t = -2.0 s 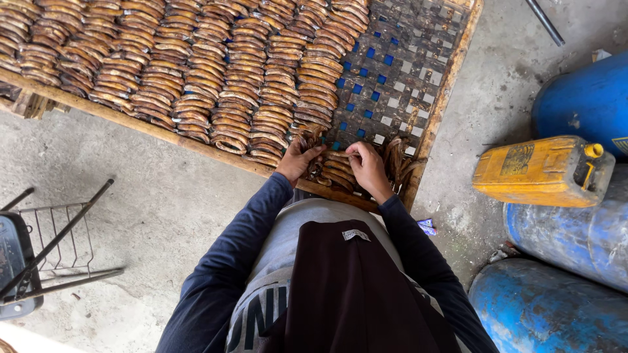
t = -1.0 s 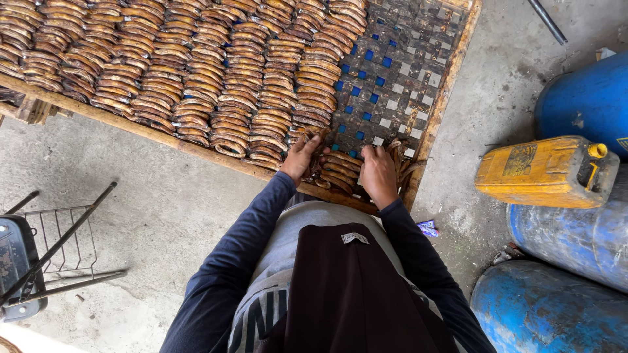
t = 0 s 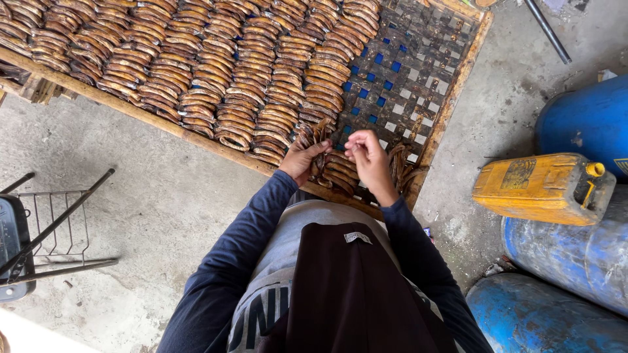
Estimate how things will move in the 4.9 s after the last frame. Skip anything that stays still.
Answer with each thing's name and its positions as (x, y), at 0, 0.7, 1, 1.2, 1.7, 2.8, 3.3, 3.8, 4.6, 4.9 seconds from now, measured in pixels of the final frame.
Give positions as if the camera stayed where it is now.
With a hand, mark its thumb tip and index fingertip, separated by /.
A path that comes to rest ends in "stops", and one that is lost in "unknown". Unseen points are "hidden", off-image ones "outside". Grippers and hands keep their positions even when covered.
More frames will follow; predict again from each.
bunch of dried banana strips: (316, 139) (304, 137) (307, 137) (313, 140) (314, 141) (317, 139) (292, 134) (313, 137) (317, 139) (320, 146)
dried banana strip: hidden (327, 141) (336, 147) (341, 150) (342, 151) hidden hidden hidden hidden hidden
dried banana strip: hidden hidden hidden hidden hidden (338, 143) (319, 133) (339, 144) (346, 147) hidden
left hand: (326, 143)/(326, 135) (309, 129)/(306, 123) (318, 137)/(312, 129) (329, 145)/(323, 137) (327, 139)/(322, 133) (333, 147)/(326, 130) (297, 131)/(292, 125) (321, 140)/(319, 131) (324, 132)/(328, 128) (330, 133)/(336, 134)
right hand: (349, 147)/(348, 140) (343, 139)/(344, 135) (352, 146)/(353, 142) (355, 151)/(357, 144) (361, 154)/(362, 152) (344, 147)/(347, 140) (338, 138)/(336, 132) (351, 144)/(352, 140) (363, 147)/(360, 145) (338, 139)/(339, 127)

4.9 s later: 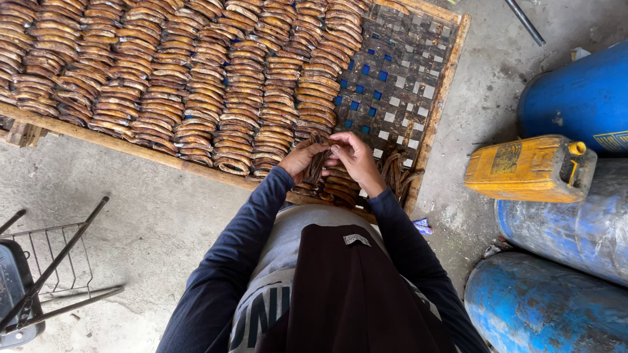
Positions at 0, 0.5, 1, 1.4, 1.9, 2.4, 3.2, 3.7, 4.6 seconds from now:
bunch of dried banana strips: (317, 157) (311, 148) (303, 139) (314, 141) (321, 155) (308, 145) (306, 141) (321, 137) (310, 136)
left hand: (325, 144)/(331, 144) (325, 150)/(320, 142) (312, 139)/(306, 133) (323, 147)/(319, 136) (323, 140)/(329, 142) (318, 140)/(319, 137) (315, 141)/(313, 138) (329, 141)/(327, 135) (312, 127)/(313, 126)
right hand: (334, 149)/(333, 138) (332, 150)/(334, 138) (348, 142)/(349, 138) (358, 151)/(359, 149) (339, 147)/(339, 136) (340, 144)/(342, 136) (346, 134)/(349, 130) (359, 146)/(359, 142) (344, 136)/(346, 132)

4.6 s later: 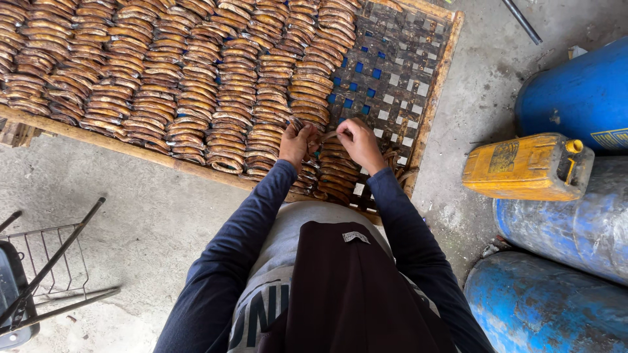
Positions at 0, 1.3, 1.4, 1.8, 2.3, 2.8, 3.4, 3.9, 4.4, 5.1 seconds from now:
bunch of dried banana strips: (305, 135) (310, 141) (309, 140) (314, 140) (321, 139) (321, 135) hidden hidden hidden hidden
dried banana strip: hidden hidden hidden hidden hidden hidden (336, 118) (337, 122) (341, 125) (347, 127)
left hand: (307, 126)/(308, 125) (303, 118)/(317, 120) (301, 117)/(315, 119) (309, 120)/(319, 121) (323, 121)/(329, 123) (314, 114)/(330, 113) (334, 120)/(339, 110) (326, 122)/(324, 114) (328, 122)/(326, 120) (342, 140)/(343, 135)
right hand: (338, 135)/(341, 131) (340, 126)/(340, 120) (339, 122)/(339, 118) (348, 126)/(348, 120) (351, 136)/(349, 129) (359, 128)/(358, 125) (333, 137)/(339, 123) (350, 124)/(352, 119) (353, 129)/(354, 127) (368, 167)/(381, 149)

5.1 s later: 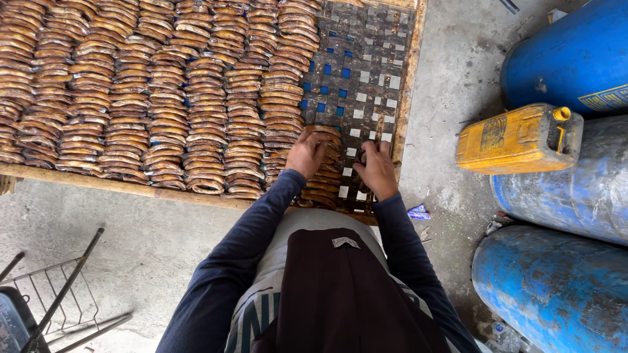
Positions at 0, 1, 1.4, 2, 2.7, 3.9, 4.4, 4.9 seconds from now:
bundle of dried banana strips: (371, 154) (324, 153) (316, 142) (270, 129) (288, 133) stops
dried banana strip: hidden hidden (320, 130) (311, 114) hidden hidden hidden hidden
left hand: (324, 143)/(324, 138) (329, 148)/(331, 143) (328, 148)/(322, 136) (281, 126)/(276, 125) (300, 134)/(296, 129) (302, 135)/(299, 128) (296, 136)/(292, 132) (303, 138)/(299, 130)
right hand: (354, 165)/(365, 146) (334, 141)/(333, 130) (326, 137)/(331, 130) (322, 106)/(319, 102) (314, 125)/(314, 116) (328, 112)/(331, 107) (316, 117)/(314, 111) (305, 141)/(303, 128)

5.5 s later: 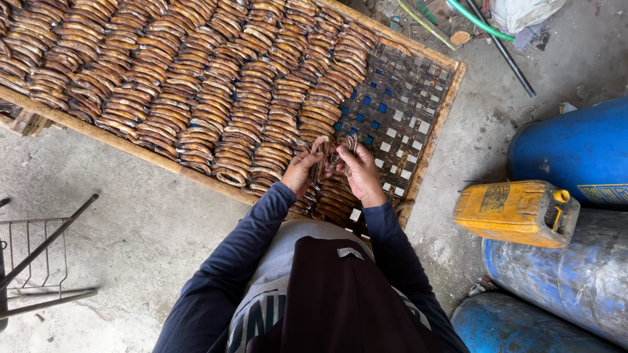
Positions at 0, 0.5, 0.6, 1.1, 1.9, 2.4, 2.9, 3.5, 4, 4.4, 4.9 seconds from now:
bundle of dried banana strips: (320, 157) (315, 164) (316, 165) (315, 162) (311, 173) (321, 134) (329, 130) (326, 139) (318, 136) (322, 132) (327, 144)
small handful of dried banana strips: (348, 152) (345, 152) (344, 153) (349, 155) (339, 159) (373, 146) (365, 137) (377, 133) (361, 126) (352, 133) (370, 135)
left hand: (320, 155)/(327, 154) (326, 168)/(326, 159) (328, 172)/(328, 160) (323, 169)/(323, 156) (313, 164)/(318, 162) (330, 141)/(330, 136) (338, 133)/(330, 127) (323, 121)/(337, 132) (330, 136)/(328, 132) (336, 139)/(333, 132) (328, 137)/(334, 136)
right hand: (342, 151)/(340, 148) (335, 153)/(338, 148) (333, 153)/(336, 149) (350, 148)/(347, 149) (332, 166)/(330, 154) (361, 147)/(363, 141) (358, 138)/(362, 132) (367, 134)/(368, 130) (349, 129)/(351, 124) (344, 133)/(342, 129) (359, 132)/(359, 132)

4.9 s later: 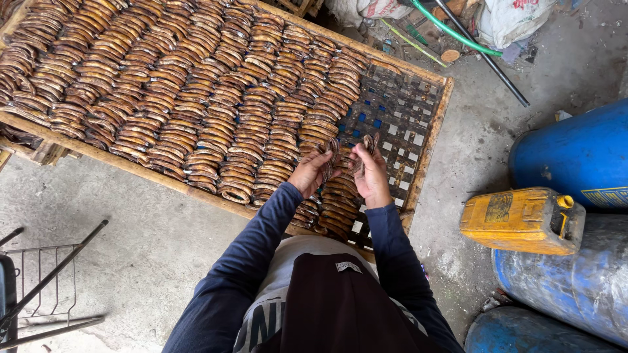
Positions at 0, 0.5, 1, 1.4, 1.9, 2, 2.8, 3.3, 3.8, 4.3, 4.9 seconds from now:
bundle of dried banana strips: (328, 160) (323, 166) (313, 157) (315, 154) (323, 162) (323, 162) (334, 179) (320, 176) (318, 157) (329, 142) (339, 144)
small handful of dried banana strips: (368, 149) (352, 153) (361, 157) (371, 162) (378, 157) (376, 157) (354, 157) (367, 172) (371, 158) (360, 144) (370, 139)
left hand: (328, 153)/(334, 152) (319, 149)/(328, 149) (327, 158)/(328, 152) (329, 158)/(332, 149) (337, 162)/(339, 157) (336, 162)/(338, 158) (332, 158)/(347, 165) (333, 171)/(335, 168) (334, 160)/(335, 156) (340, 146)/(334, 139) (345, 154)/(339, 131)
right hand: (358, 147)/(358, 147) (343, 155)/(345, 148) (356, 161)/(353, 153) (360, 161)/(364, 155) (371, 155)/(371, 148) (367, 157)/(367, 148) (339, 166)/(345, 154) (361, 171)/(358, 165) (360, 164)/(363, 159) (358, 149)/(362, 142) (357, 146)/(362, 140)

